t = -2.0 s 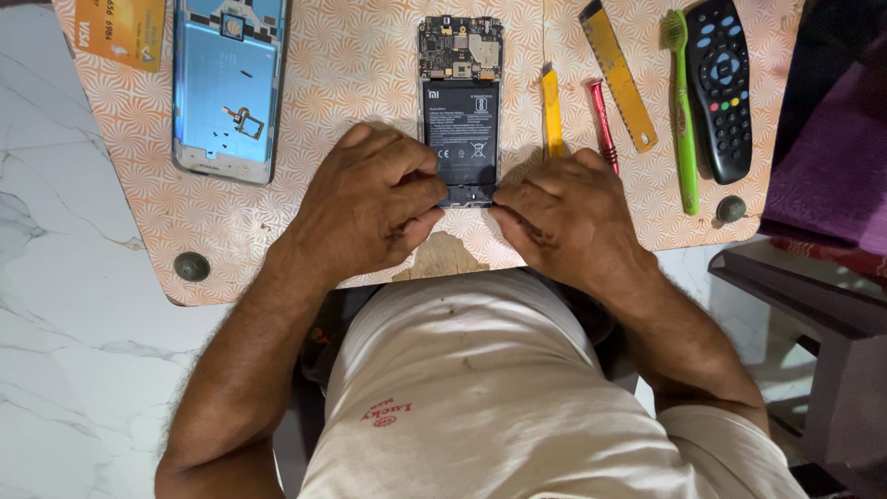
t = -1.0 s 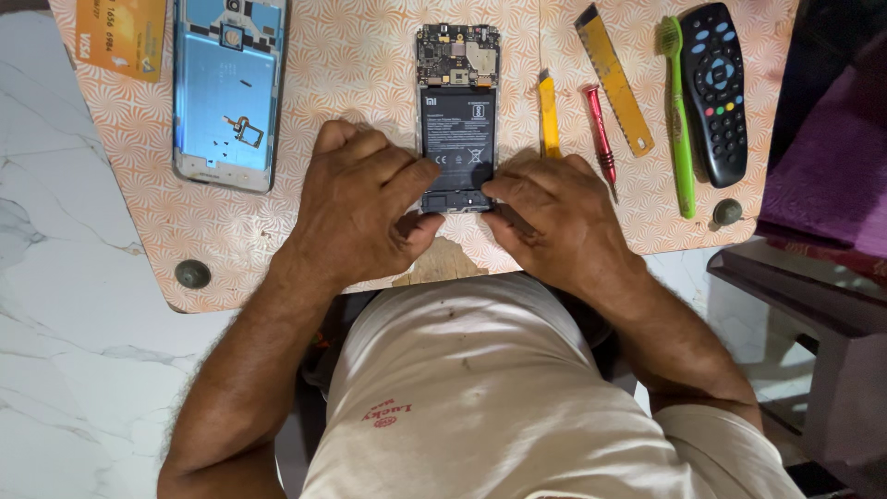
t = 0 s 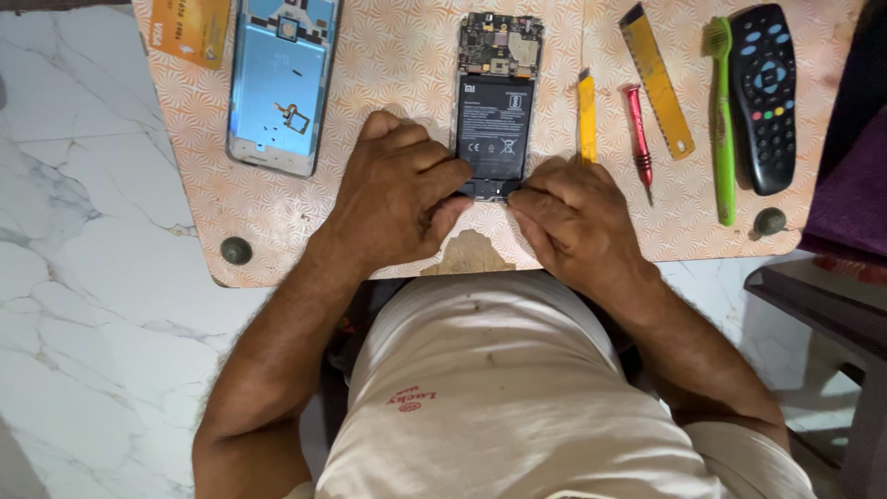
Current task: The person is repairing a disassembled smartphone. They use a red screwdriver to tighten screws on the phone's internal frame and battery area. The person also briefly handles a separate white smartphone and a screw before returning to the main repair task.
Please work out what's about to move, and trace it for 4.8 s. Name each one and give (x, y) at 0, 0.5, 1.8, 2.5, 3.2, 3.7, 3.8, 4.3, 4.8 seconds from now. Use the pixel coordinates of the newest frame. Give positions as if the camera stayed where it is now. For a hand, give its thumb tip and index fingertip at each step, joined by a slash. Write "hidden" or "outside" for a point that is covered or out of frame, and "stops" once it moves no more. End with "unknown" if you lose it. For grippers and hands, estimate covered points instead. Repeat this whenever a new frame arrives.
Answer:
disassembled white smartphone: (496, 107) (527, 136) (500, 116) (468, 148) (495, 143) (473, 108) (474, 103) (491, 124) (488, 131)
left hand: (472, 204)/(467, 178) (459, 194)/(439, 157) (486, 249)/(479, 184) (474, 239)/(462, 199) (465, 215)/(427, 159) (463, 146)/(461, 98) (462, 139)/(461, 91) (478, 155)/(480, 107) (492, 169)/(489, 113)
right hand: (510, 212)/(513, 198) (534, 278)/(628, 194) (507, 180)/(559, 73) (482, 211)/(515, 100) (508, 152)/(507, 137) (536, 196)/(511, 104) (534, 211)/(516, 97) (500, 151)/(502, 74) (506, 91)/(514, 50)

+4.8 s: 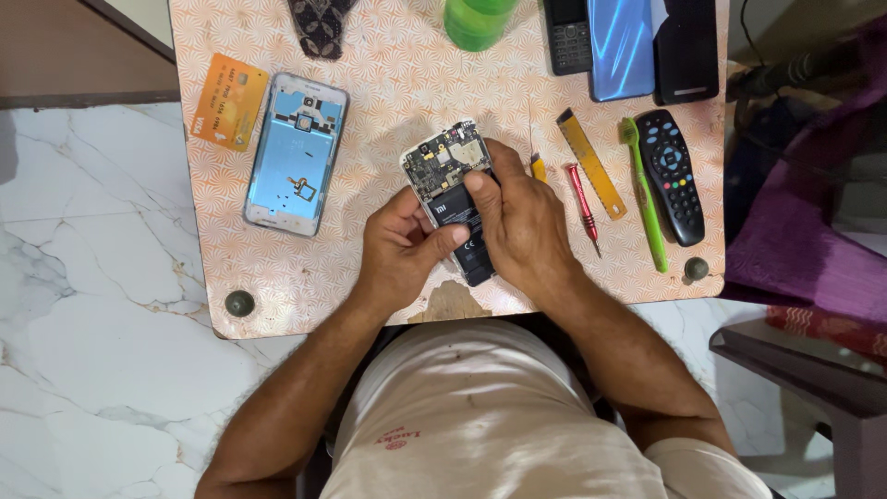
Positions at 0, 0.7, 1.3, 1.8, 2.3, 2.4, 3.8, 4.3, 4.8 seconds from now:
disassembled white smartphone: (459, 202) (491, 196) (478, 197) (473, 198) (611, 182) (615, 178) (645, 160) (604, 161) (483, 190)
left hand: (464, 232)/(460, 190) (444, 228)/(421, 179) (470, 249)/(463, 206) (459, 234)/(446, 179) (451, 227)/(442, 189) (451, 227)/(441, 190) (453, 231)/(439, 195) (457, 232)/(447, 200) (459, 236)/(462, 180)
right hand: (471, 174)/(476, 147) (504, 158)/(483, 162) (488, 163)/(484, 164) (483, 167)/(485, 168) (634, 146)/(567, 174) (617, 141)/(573, 176) (658, 120)/(605, 158) (615, 132)/(559, 144) (506, 152)/(485, 163)

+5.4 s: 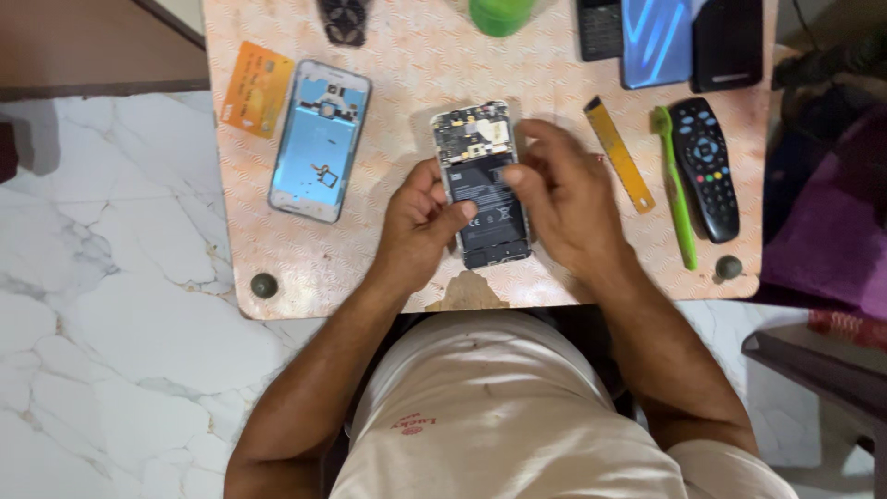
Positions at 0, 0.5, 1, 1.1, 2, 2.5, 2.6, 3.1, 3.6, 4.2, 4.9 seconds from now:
disassembled white smartphone: (482, 184) (482, 184) (496, 163) (492, 159) (494, 158) (498, 160) (498, 157) (493, 179) (483, 185) (459, 181) (459, 181)
red screwdriver: (600, 158) (600, 158) (600, 158) (600, 158) (600, 158) (600, 158) (600, 158) (600, 158) (609, 203) (462, 189) (331, 212)
left hand: (472, 203)/(468, 168) (476, 207)/(468, 165) (492, 202)/(478, 171) (487, 203)/(476, 167) (487, 204)/(473, 170) (489, 208)/(475, 171) (490, 204)/(475, 169) (480, 193)/(461, 146) (476, 200)/(439, 145) (339, 265)/(261, 236) (336, 262)/(230, 229)
right hand: (508, 171)/(524, 130) (627, 408)/(622, 411) (647, 496)/(651, 497) outside outside outside/(653, 497) outside (672, 256)/(679, 245) (608, 217)/(615, 180) (438, 200)/(450, 168) (326, 218)/(303, 182)

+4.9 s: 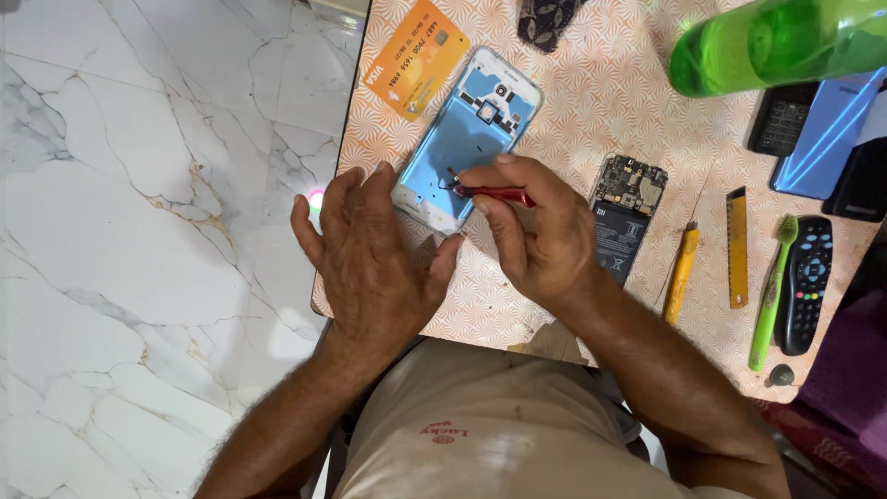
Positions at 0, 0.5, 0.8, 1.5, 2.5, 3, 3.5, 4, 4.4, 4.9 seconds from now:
red screwdriver: (493, 193) (512, 197) (555, 234) (609, 249) (656, 302) (625, 292) (623, 292) (623, 290) hidden hidden
left hand: (456, 240)/(383, 165) (451, 233)/(413, 188) (489, 235)/(479, 207) (559, 233)/(556, 228) (557, 298)/(585, 254) (559, 287)/(580, 256) (557, 283)/(581, 257) (559, 287)/(582, 258) (566, 281)/(584, 256) (563, 286)/(577, 260)
right hand: (487, 196)/(512, 158) (509, 200)/(539, 162) (564, 243)/(607, 211) (635, 260)/(695, 230) (677, 303)/(740, 284) (639, 292)/(690, 273) (636, 292)/(686, 274) (629, 290)/(683, 271) (611, 296)/(646, 280) (623, 306)/(622, 288)

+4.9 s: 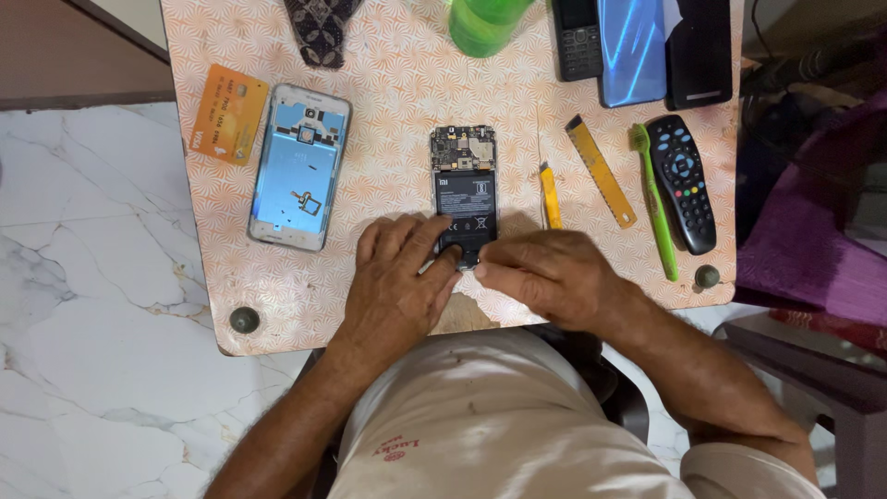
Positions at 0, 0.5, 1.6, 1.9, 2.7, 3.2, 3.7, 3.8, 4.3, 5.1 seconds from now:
red screwdriver: hidden hidden (480, 275) hidden hidden hidden (344, 209) (307, 205) (269, 209) (450, 186)
left hand: (456, 279)/(455, 252) (456, 282)/(453, 261) (456, 287)/(453, 267) (456, 286)/(455, 264) (458, 284)/(455, 256) (452, 285)/(452, 267) (458, 298)/(456, 284) (457, 303)/(456, 283) (459, 313)/(439, 310) (398, 257)/(368, 242)
right hand: (505, 276)/(476, 264) (494, 283)/(481, 265) (493, 284)/(490, 258) (496, 273)/(489, 249) (500, 264)/(491, 242) (499, 276)/(495, 271) (343, 209)/(327, 177) (304, 205)/(280, 175) (268, 222)/(232, 191) (455, 170)/(468, 125)

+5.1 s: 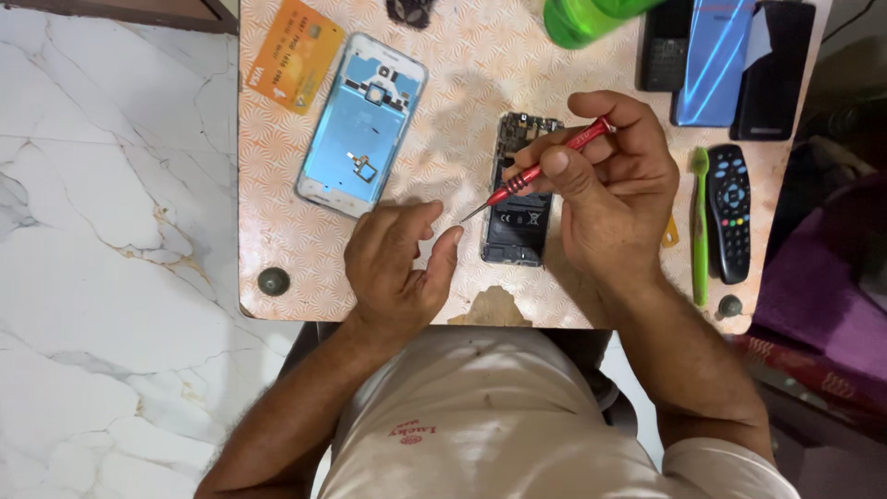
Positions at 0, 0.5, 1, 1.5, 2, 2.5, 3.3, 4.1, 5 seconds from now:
red screwdriver: (541, 168) (527, 175) (537, 194) (535, 199) (527, 209) (522, 214) (590, 240) (577, 243) hidden
left hand: (456, 231)/(435, 209) (463, 230)/(454, 215) (461, 227)/(450, 219) (460, 226)/(451, 221) (460, 222)/(451, 222) (461, 223)/(449, 215) (492, 263)/(496, 219) stops
right hand: (555, 152)/(575, 108) (539, 159)/(558, 124) (544, 191)/(570, 154) (539, 197)/(569, 156) (523, 214)/(556, 168) (516, 222)/(555, 181) (586, 247)/(625, 218) (567, 247)/(604, 228) (543, 274)/(560, 237)

